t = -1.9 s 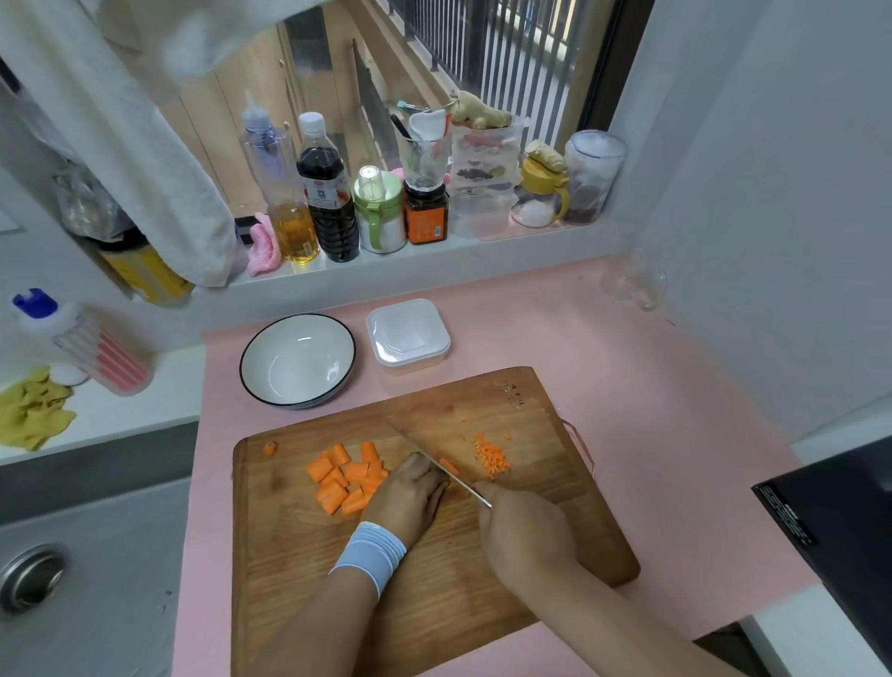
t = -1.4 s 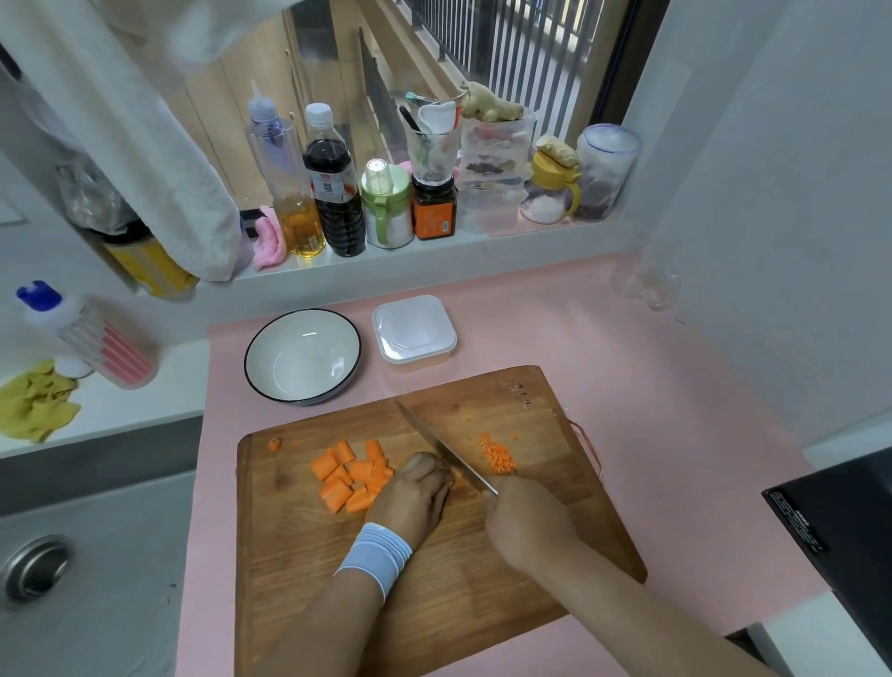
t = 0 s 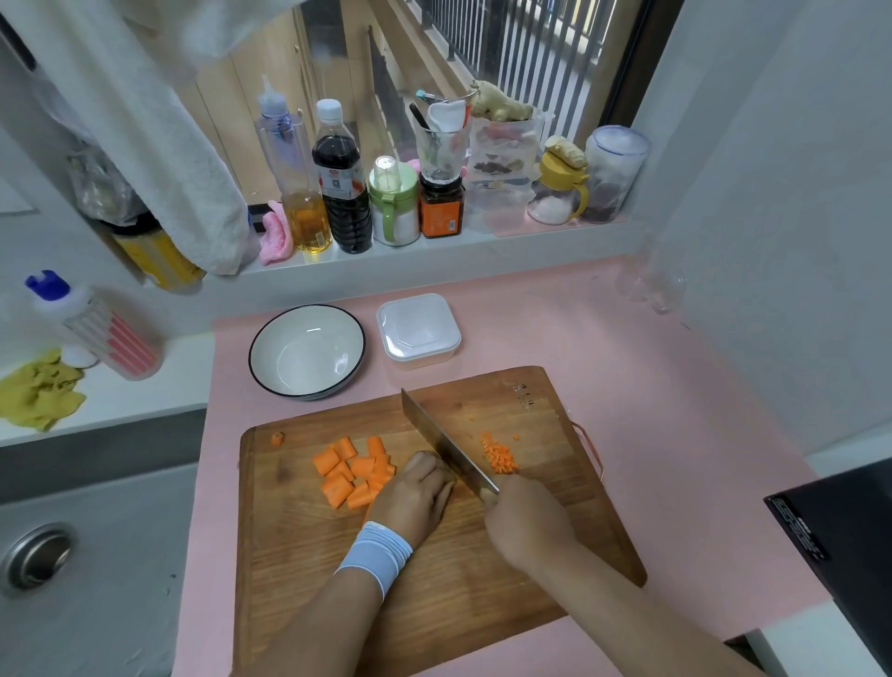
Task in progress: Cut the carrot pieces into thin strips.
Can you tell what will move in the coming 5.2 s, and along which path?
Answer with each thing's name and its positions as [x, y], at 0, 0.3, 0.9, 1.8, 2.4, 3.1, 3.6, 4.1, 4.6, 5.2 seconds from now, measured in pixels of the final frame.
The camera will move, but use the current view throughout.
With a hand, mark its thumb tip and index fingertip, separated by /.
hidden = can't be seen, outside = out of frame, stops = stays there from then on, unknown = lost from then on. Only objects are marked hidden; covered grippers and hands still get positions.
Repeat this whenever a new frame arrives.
steel cleaver with dark handle: [453, 454] [452, 454] [453, 454] [464, 484] [520, 438] [471, 459] [461, 464] [459, 470] [452, 460] [457, 478]
bunch of carrot strips: [455, 482] [454, 482] [452, 482] [455, 463] [455, 463] [454, 481] [451, 486] [452, 480] [451, 481] [453, 489]
left hand: [450, 479]/[451, 481] [450, 477]/[450, 481] [450, 478]/[452, 480] [375, 410]/[385, 410] [412, 442]/[443, 430] [446, 487]/[446, 454] [434, 496]/[446, 478] [450, 493]/[449, 498] stops
right hand: [486, 486]/[482, 503] [486, 487]/[480, 505] [483, 487]/[482, 515] [526, 498]/[503, 500] [561, 465]/[538, 449] [501, 488]/[496, 513] [489, 495]/[481, 523] [491, 502]/[478, 520] [481, 493]/[473, 515] [486, 509]/[477, 526]

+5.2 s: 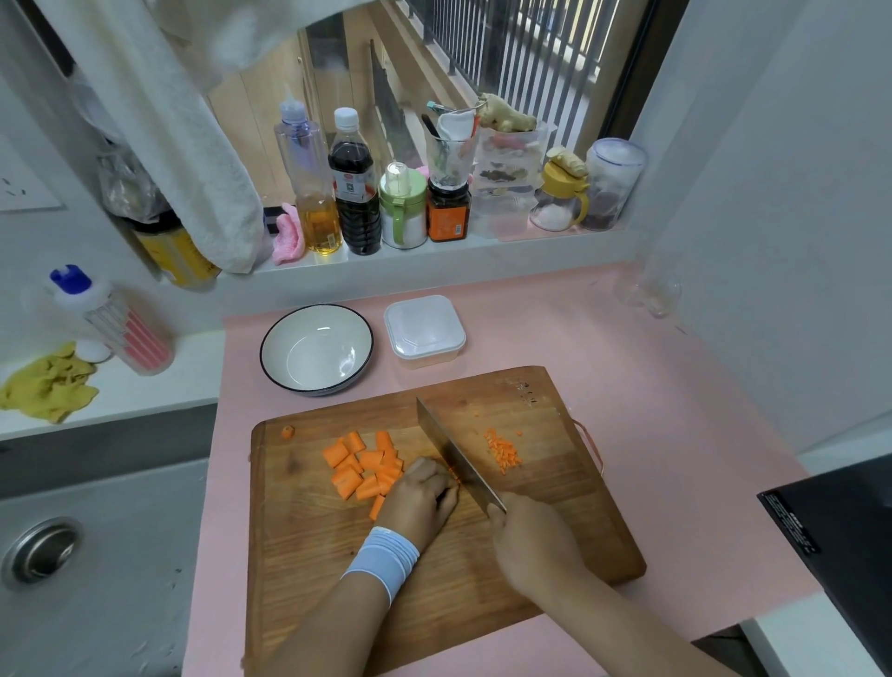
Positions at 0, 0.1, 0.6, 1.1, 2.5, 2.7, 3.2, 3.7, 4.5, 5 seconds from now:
steel cleaver with dark handle: [464, 468] [463, 465] [452, 443] [456, 462] [443, 458] [448, 451] [498, 425] [508, 427] [498, 479] [479, 478]
bunch of carrot strips: [459, 482] [459, 482] [454, 476] hidden [450, 486] [459, 480] [480, 466] stops
left hand: [453, 489]/[455, 492] [453, 489]/[455, 492] [452, 487]/[453, 490] [451, 491]/[452, 491] [442, 486]/[444, 489] [445, 482]/[445, 486] [442, 445]/[447, 435] [423, 437]/[441, 425] [439, 450]/[477, 451] [358, 432]/[388, 413]
right hand: [493, 497]/[483, 514] [492, 496]/[483, 516] [480, 473]/[474, 498] [484, 494]/[480, 521] [472, 491]/[466, 512] [476, 480]/[474, 508] [523, 449]/[521, 470] [542, 448]/[535, 464] [544, 483]/[529, 488] [532, 490]/[507, 481]

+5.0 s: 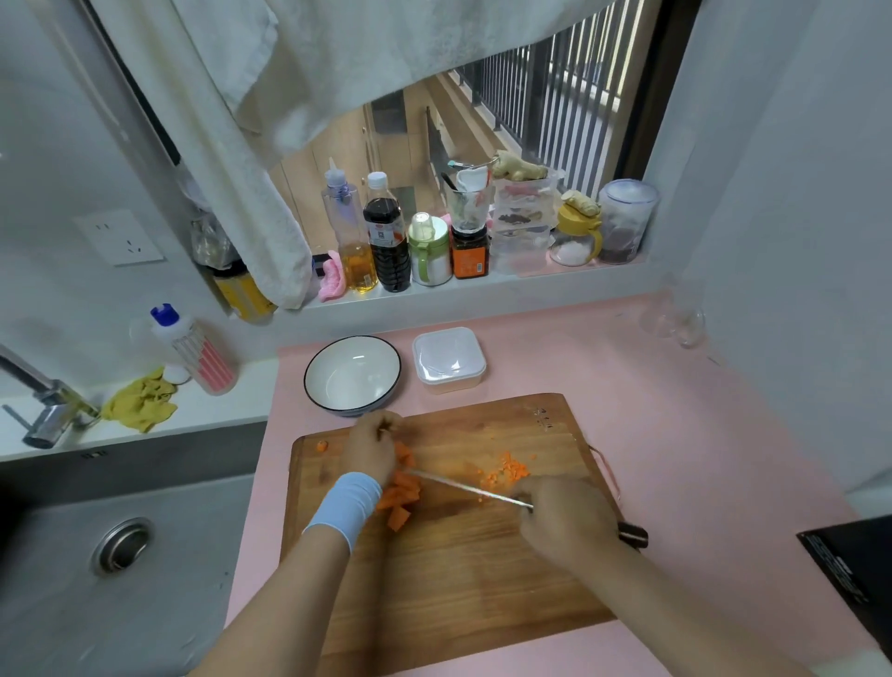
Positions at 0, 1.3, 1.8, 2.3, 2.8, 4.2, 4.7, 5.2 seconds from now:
steel cleaver with dark handle: [481, 491] [485, 464] [473, 464] [469, 483] [467, 476] [461, 463] [460, 472] [456, 465]
orange carrot piece: hidden [462, 497] [467, 490] [467, 480] hidden [466, 489] stops
left hand: [375, 445]/[402, 429] [455, 483]/[448, 488] [472, 499]/[462, 492] [465, 502]/[473, 491] [464, 496]/[470, 493] stops
right hand: [529, 506]/[509, 496] [509, 494]/[507, 522] [499, 484]/[495, 511] [491, 499]/[483, 494] [494, 505]/[485, 519] [491, 499]/[487, 519] [489, 503]/[479, 517] [485, 496]/[482, 519]

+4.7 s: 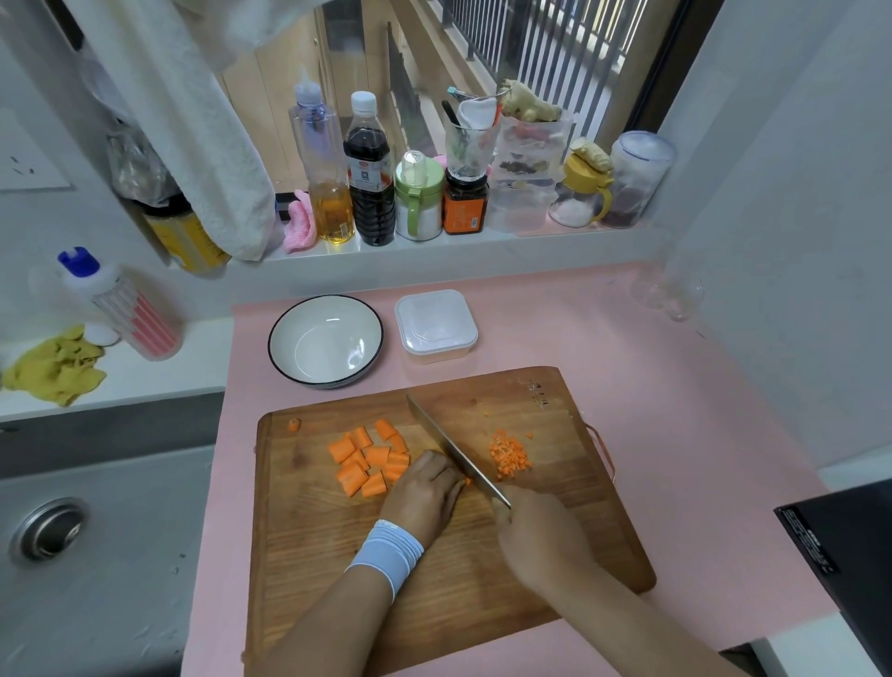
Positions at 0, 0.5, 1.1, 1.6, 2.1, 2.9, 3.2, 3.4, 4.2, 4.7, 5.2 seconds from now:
steel cleaver with dark handle: [464, 461] [458, 451] [475, 445] [468, 481] [491, 470] [497, 447] [486, 462] [481, 465] [475, 468] stops
orange carrot piece: [467, 482] [464, 479] [461, 476] [471, 454] [468, 462] [463, 472] stops
left hand: [462, 477]/[461, 480] [461, 477]/[463, 479] [413, 440]/[418, 444] [463, 453]/[467, 435] [415, 427]/[423, 417] [467, 475]/[472, 448] [469, 484]/[461, 449] [452, 494]/[449, 474] [456, 496]/[449, 486] [457, 492]/[457, 484] [456, 489]/[458, 489]
right hand: [498, 495]/[485, 509] [491, 486]/[487, 510] [509, 468]/[511, 486] [536, 505]/[503, 480] [548, 480]/[518, 477] [530, 487]/[522, 506] [511, 492]/[516, 528] [507, 494]/[509, 529] [502, 494]/[495, 521] [502, 495]/[492, 519] [501, 500]/[492, 528]

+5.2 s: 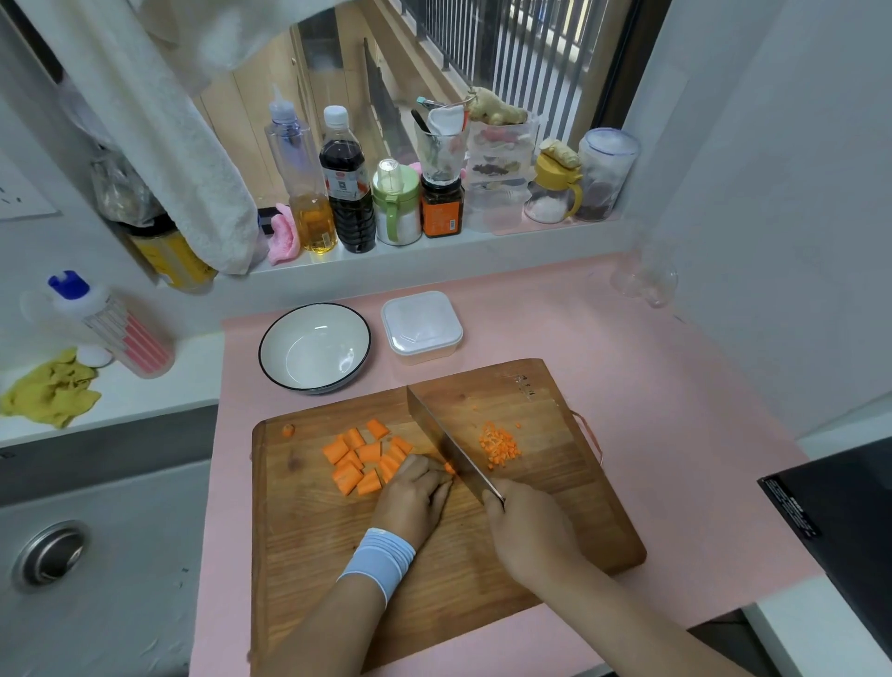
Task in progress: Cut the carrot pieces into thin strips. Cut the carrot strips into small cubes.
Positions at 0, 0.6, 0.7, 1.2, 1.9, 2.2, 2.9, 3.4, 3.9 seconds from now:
steel cleaver with dark handle: [459, 456] [449, 453] [450, 453] [449, 454] [447, 457] [445, 453] [452, 469] [443, 460] [476, 440]
right hand: [490, 486]/[483, 512] [477, 486]/[470, 509] [478, 484]/[470, 508] [477, 484]/[471, 508] [475, 488]/[473, 517] [473, 484]/[469, 512] [480, 497]/[474, 517] [471, 490]/[468, 517] [501, 465]/[501, 493]

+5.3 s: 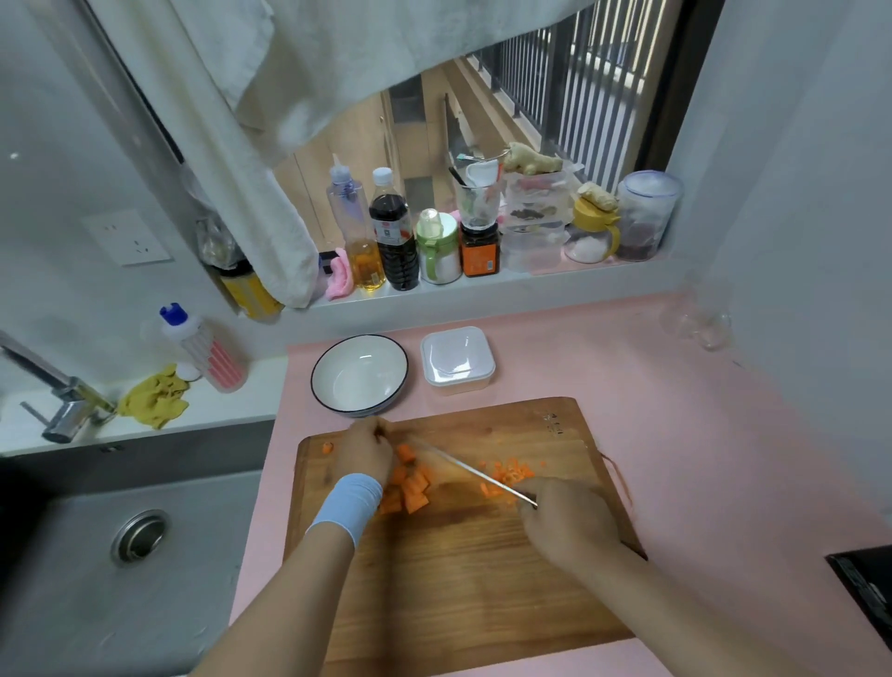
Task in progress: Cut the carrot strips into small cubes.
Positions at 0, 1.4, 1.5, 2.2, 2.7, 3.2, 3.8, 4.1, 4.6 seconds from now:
steel cleaver with dark handle: [482, 476] [460, 472] [466, 472] [470, 471] [472, 472] [473, 478] [466, 466] [485, 458] [486, 464]
narrow carrot piece: hidden hidden hidden [451, 484] [473, 493] [473, 494] [472, 496] [469, 490] [460, 489]
left hand: [373, 444]/[393, 435] [419, 500]/[430, 488] [418, 488]/[434, 473] [439, 491]/[440, 469] [462, 494]/[465, 492] [465, 495]/[468, 495] [463, 493]/[467, 493] [466, 485]/[469, 479] [436, 469]/[444, 467]
right hand: [522, 499]/[508, 497] [485, 502]/[482, 533] [490, 502]/[484, 529] [494, 497]/[486, 516] [499, 501]/[491, 528] [500, 506]/[491, 524] [492, 499]/[485, 521] [508, 489]/[505, 514] [513, 481]/[504, 477]

